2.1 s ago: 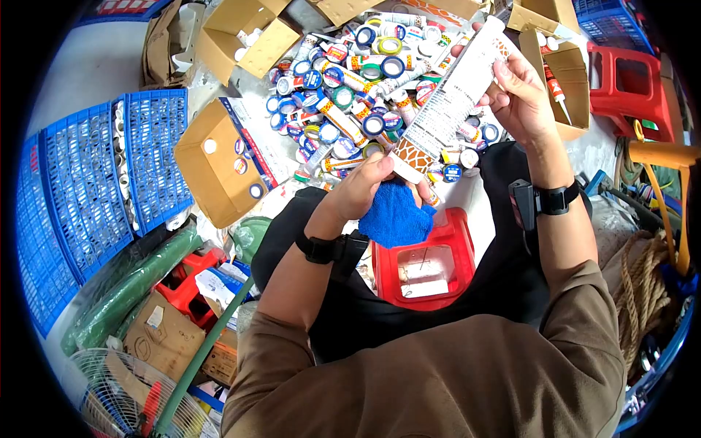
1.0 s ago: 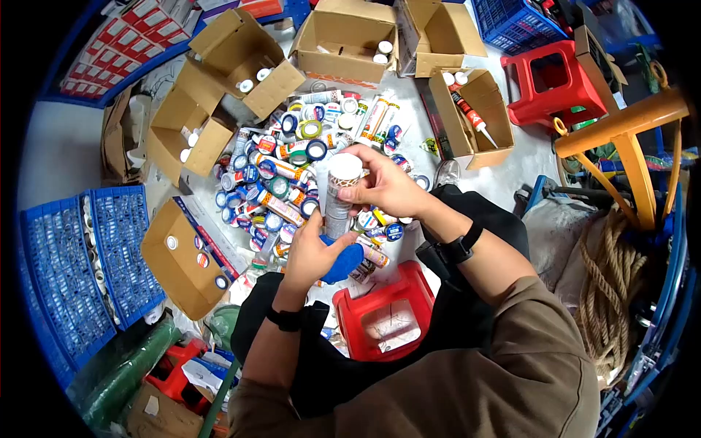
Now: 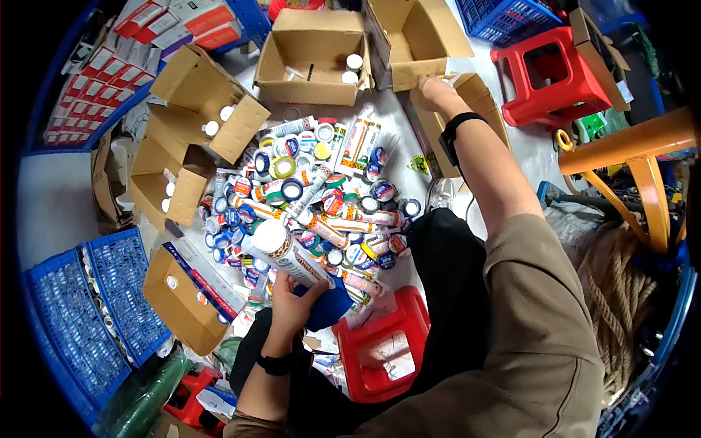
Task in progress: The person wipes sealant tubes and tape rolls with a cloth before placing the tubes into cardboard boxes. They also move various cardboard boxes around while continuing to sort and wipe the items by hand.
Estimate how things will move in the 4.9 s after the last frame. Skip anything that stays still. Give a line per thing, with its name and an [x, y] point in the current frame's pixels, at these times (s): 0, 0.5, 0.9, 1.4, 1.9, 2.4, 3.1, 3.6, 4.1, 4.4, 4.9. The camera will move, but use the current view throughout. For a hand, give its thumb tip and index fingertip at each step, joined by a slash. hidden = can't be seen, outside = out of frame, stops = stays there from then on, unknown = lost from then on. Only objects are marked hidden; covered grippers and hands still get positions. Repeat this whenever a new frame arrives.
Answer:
white sealant tube with giraffe pattern: [291, 255] [295, 259] [295, 258] [303, 259] [310, 258] [323, 262] [324, 258] [331, 257] stops
blue cloth: [328, 304] [330, 302] [333, 300] [341, 302] [347, 294] [358, 291] [359, 289] stops
small cardboard box with torn flap: [460, 126] [463, 124] [479, 146] [490, 178] [476, 162] stops
red sealant tube with nozzle: [459, 127] [460, 123] [480, 140] [488, 172] [492, 158] [479, 166] [483, 154] [501, 152] [506, 150] [504, 148] [495, 134]
red sealant tube with nozzle: [445, 90] [449, 88] [468, 112] [476, 159] [474, 156] [478, 155] [483, 136] [500, 135] [497, 129] stops
white sealant tube: [432, 91] [436, 88] [453, 128] [462, 195] [466, 194] [466, 194] [466, 194] [466, 194] [466, 194] [466, 194] [472, 187]
left hand: [324, 279]/[309, 259] [327, 282]/[312, 259] [329, 279]/[315, 259] [335, 280]/[323, 261] [339, 277]/[329, 259] [349, 280]/[343, 264] [349, 279]/[341, 261] [356, 277]/[346, 257] stops
right hand: [424, 92]/[424, 85] [449, 145]/[454, 145] [479, 177]/[485, 180] [503, 221]/[498, 208] [496, 157]/[504, 157] [502, 150]/[500, 154] [519, 135]/[516, 132] [526, 137]/[526, 137] [529, 146]/[529, 154] [526, 146]/[527, 155] [474, 185]/[475, 177]

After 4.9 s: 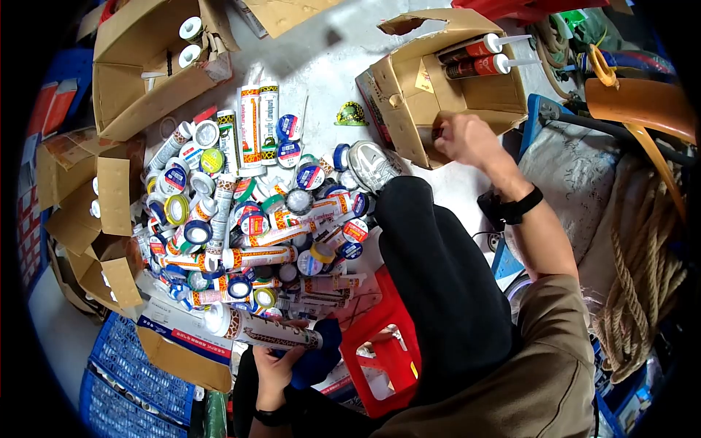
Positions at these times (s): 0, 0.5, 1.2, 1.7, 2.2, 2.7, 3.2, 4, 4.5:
white sealant tube with giraffe pattern: [264, 331] [268, 328] [271, 335] [276, 348] [279, 341] [269, 332] [270, 333] [275, 332] [268, 330]
blue cloth: [318, 354] [320, 354] [310, 376] [316, 396] [307, 387] [285, 364] [295, 365] [300, 363] [292, 362]
white sealant tube: [438, 135] [472, 89] stops
cardboard box with open flaps: [289, 12] [289, 12] outside outside outside [326, 12] stops
white sealant tube with giraffe pattern: hidden hidden hidden [260, 30] [296, 40] [309, 28] [320, 19] outside outside
left hand: [303, 346]/[283, 318] [306, 344]/[286, 319] [303, 364]/[290, 341] [312, 385]/[299, 359] [304, 373]/[292, 348] [285, 349]/[275, 327] [294, 356]/[277, 326] [300, 353]/[281, 322] [290, 348]/[280, 327]
right hand: [441, 137]/[439, 121] [500, 87]/[496, 76] outside [286, 64]/[288, 58] [306, 29]/[319, 29] [317, 22]/[324, 21] [312, 2]/outside outside outside

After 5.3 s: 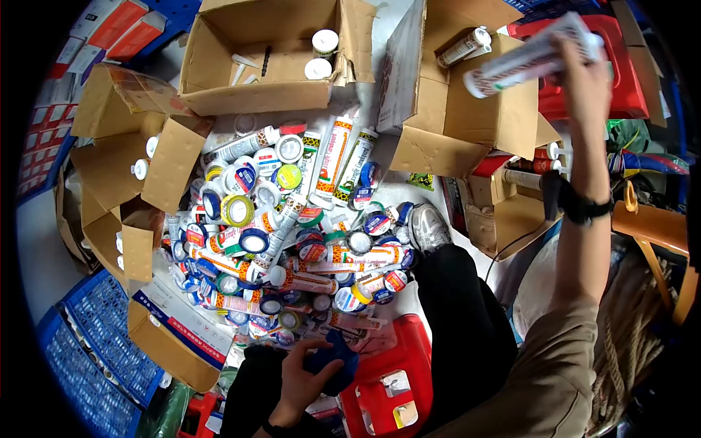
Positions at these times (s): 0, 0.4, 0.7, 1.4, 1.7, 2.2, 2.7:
white sealant tube with giraffe pattern: [528, 60] [443, 43] [448, 56] [458, 51] stops
blue cloth: [333, 361] [336, 343] [334, 340] [340, 353] [335, 364] [309, 385] [296, 382]
green and white sealant tube: [355, 165] [355, 165] [355, 165] [354, 168] [356, 162] [356, 152] [357, 149]
left hand: [341, 362]/[327, 340] [334, 366]/[326, 346] [332, 367]/[324, 348] [344, 381]/[328, 358] [345, 393]/[328, 371] [324, 408]/[302, 391] [312, 411]/[296, 396]
right hand: [554, 33]/[557, 35] [448, 37]/[456, 19] [453, 27]/[460, 25] [363, 168]/[351, 151] [350, 167]/[372, 143] [343, 160]/[359, 156] [339, 172]/[368, 159]

